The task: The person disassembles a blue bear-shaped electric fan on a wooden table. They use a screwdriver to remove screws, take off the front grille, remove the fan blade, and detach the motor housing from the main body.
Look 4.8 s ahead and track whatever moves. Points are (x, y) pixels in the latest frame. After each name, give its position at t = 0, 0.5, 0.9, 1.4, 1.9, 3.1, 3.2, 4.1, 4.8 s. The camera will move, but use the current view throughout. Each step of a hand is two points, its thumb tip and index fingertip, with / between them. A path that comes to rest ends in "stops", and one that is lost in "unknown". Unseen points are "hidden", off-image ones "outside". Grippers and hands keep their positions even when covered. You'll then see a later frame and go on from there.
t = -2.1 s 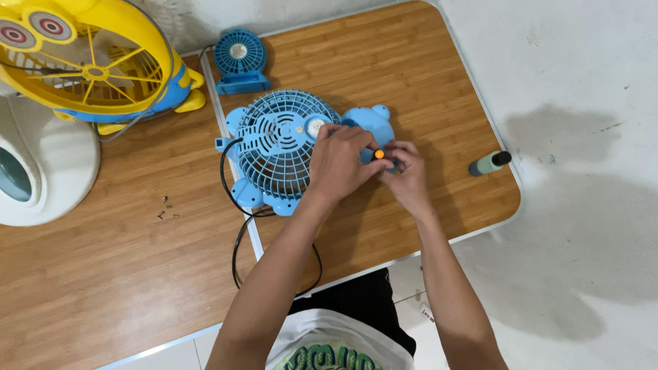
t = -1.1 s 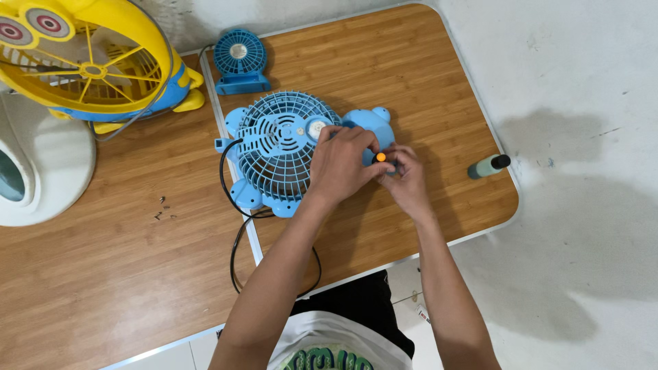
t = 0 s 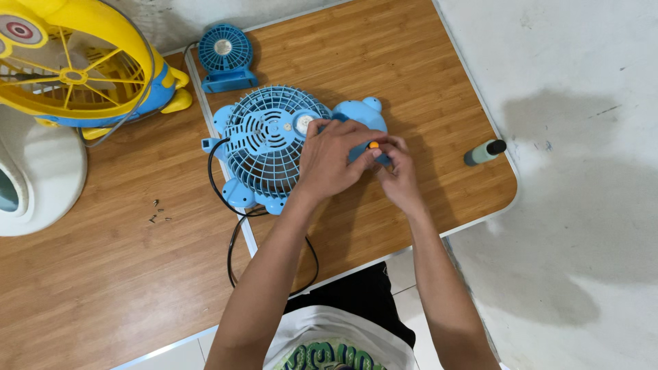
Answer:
left hand: (377, 154)/(382, 137) (378, 158)/(372, 145) (381, 152)/(378, 135) (376, 156)/(370, 143) (373, 148)/(383, 137) (373, 156)/(372, 140) (375, 158)/(369, 144) (375, 161)/(370, 145) (370, 157)/(374, 139)

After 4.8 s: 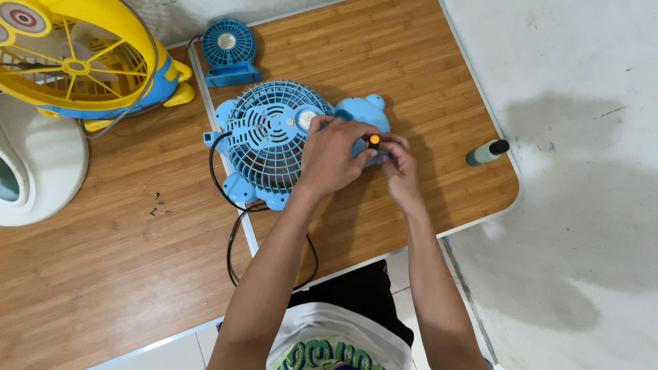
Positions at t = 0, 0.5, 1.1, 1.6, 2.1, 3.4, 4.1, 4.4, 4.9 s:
orange and black screwdriver: (374, 142) (371, 140) (371, 142) (316, 135) (162, 214) (131, 246) (137, 251) (99, 288) (95, 287)
small metal screw: hidden hidden hidden hidden (180, 203) (130, 230) stops
left hand: (372, 153)/(377, 136) (373, 151)/(373, 134) (373, 147)/(370, 126) (295, 122)/(303, 108) (172, 211)/(175, 213) (115, 249)/(108, 245) (127, 253)/(114, 257) (126, 257)/(112, 260) (136, 259)/(108, 250)
right hand: (381, 157)/(372, 148) (371, 167)/(375, 155) (371, 163)/(373, 158) (363, 156)/(360, 149) (178, 213)/(178, 204) (138, 237)/(130, 229) (141, 240)/(136, 234) (141, 241)/(133, 235) (119, 241)/(102, 234)

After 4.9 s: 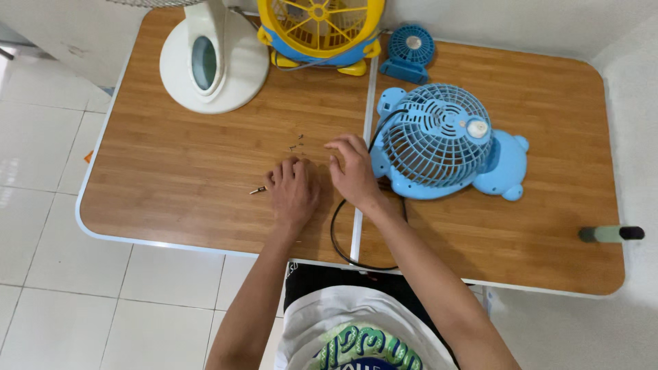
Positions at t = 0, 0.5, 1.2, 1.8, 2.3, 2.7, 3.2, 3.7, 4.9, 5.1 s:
blue bear-shaped fan body: (440, 142) (445, 147) (419, 148) (439, 137) (434, 124) (411, 115) (390, 113) (382, 109) (377, 102) (377, 102)
blue bear-shaped front grille: hidden hidden hidden hidden hidden hidden (440, 132) (459, 114) (532, 165) (526, 171)
left hand: (315, 181)/(303, 163) (427, 169)/(430, 140) (462, 193)/(487, 139) (477, 188)/(494, 129) (462, 171)/(442, 107) (420, 162)/(383, 102) (396, 157)/(359, 104) (387, 148)/(346, 103) (494, 191)/(503, 161) (481, 190)/(499, 168)
right hand: (333, 157)/(329, 145) (484, 146)/(502, 130) (496, 194)/(506, 190) (533, 172)/(568, 169) (487, 161)/(509, 143) (437, 162)/(473, 124) (409, 162)/(443, 120) (424, 159)/(460, 120) (595, 155)/(586, 140) (573, 148)/(569, 134)

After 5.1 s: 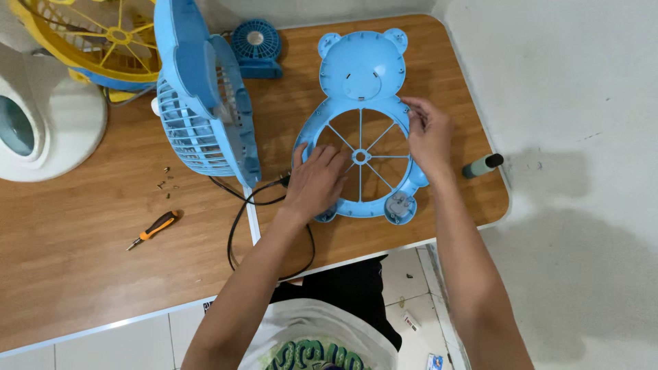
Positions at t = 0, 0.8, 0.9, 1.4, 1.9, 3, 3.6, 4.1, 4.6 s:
blue bear-shaped front grille: (361, 154) (346, 151) (347, 151) (376, 139) (411, 115) (450, 94) (434, 91) stops
left hand: (342, 180)/(348, 152) (331, 174)/(333, 150) (331, 170)/(333, 150) (356, 174)/(354, 146) (397, 181)/(392, 134) (438, 158)/(434, 112) (334, 149)/(333, 122) (230, 173)/(139, 142) (203, 185)/(137, 148)
right hand: (409, 109)/(401, 96) (342, 187)/(348, 160) (343, 190)/(348, 161) (376, 173)/(373, 145) (415, 145)/(413, 122) (454, 121)/(455, 95) (347, 130)/(340, 108) (242, 154)/(227, 121) (227, 158)/(228, 113)

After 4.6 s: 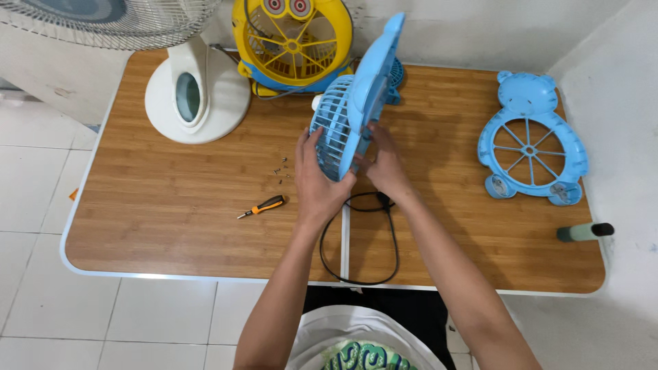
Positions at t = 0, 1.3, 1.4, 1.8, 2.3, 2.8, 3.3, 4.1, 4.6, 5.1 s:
blue bear-shaped fan body: (347, 118) (408, 157) stops
left hand: (348, 168)/(317, 128) (367, 142)/(367, 129) (370, 134)/(373, 124) (368, 125)/(375, 125) (397, 162)/(403, 131) (406, 172)/(401, 149) (404, 173)/(403, 153) (406, 176)/(400, 153) (402, 171)/(399, 153) (403, 166)/(397, 153)
right hand: (353, 157)/(367, 121) (406, 168)/(418, 153) (404, 167)/(416, 152) (406, 164)/(415, 147) (408, 171)/(413, 149) (413, 169)/(413, 157) (414, 175)/(418, 163) (419, 170)/(419, 169) (412, 169)/(416, 157) (414, 170)/(418, 168)

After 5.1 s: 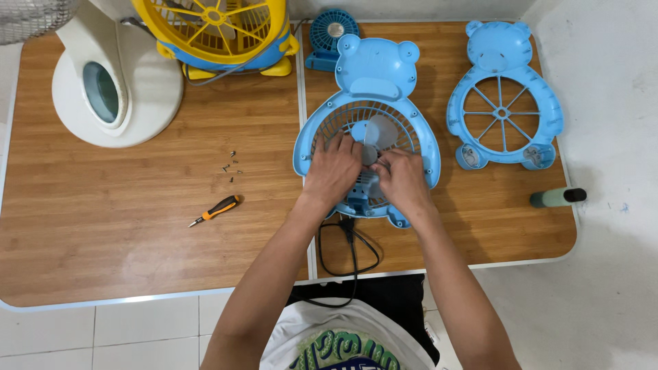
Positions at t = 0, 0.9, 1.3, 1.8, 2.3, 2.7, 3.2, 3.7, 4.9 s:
left hand: (361, 162)/(353, 146) (366, 173)/(355, 152) (367, 175)/(357, 153) (372, 173)/(360, 156) (375, 171)/(360, 156) (370, 173)/(357, 153) (359, 177)/(354, 152) (345, 171)/(352, 151) (363, 176)/(352, 155)
right hand: (373, 166)/(378, 163) (379, 166)/(379, 159) (377, 169)/(373, 155) (380, 166)/(378, 155) (382, 166)/(381, 163) (379, 162)/(379, 156) (371, 166)/(371, 152) (361, 172)/(370, 155) (374, 171)/(373, 157)

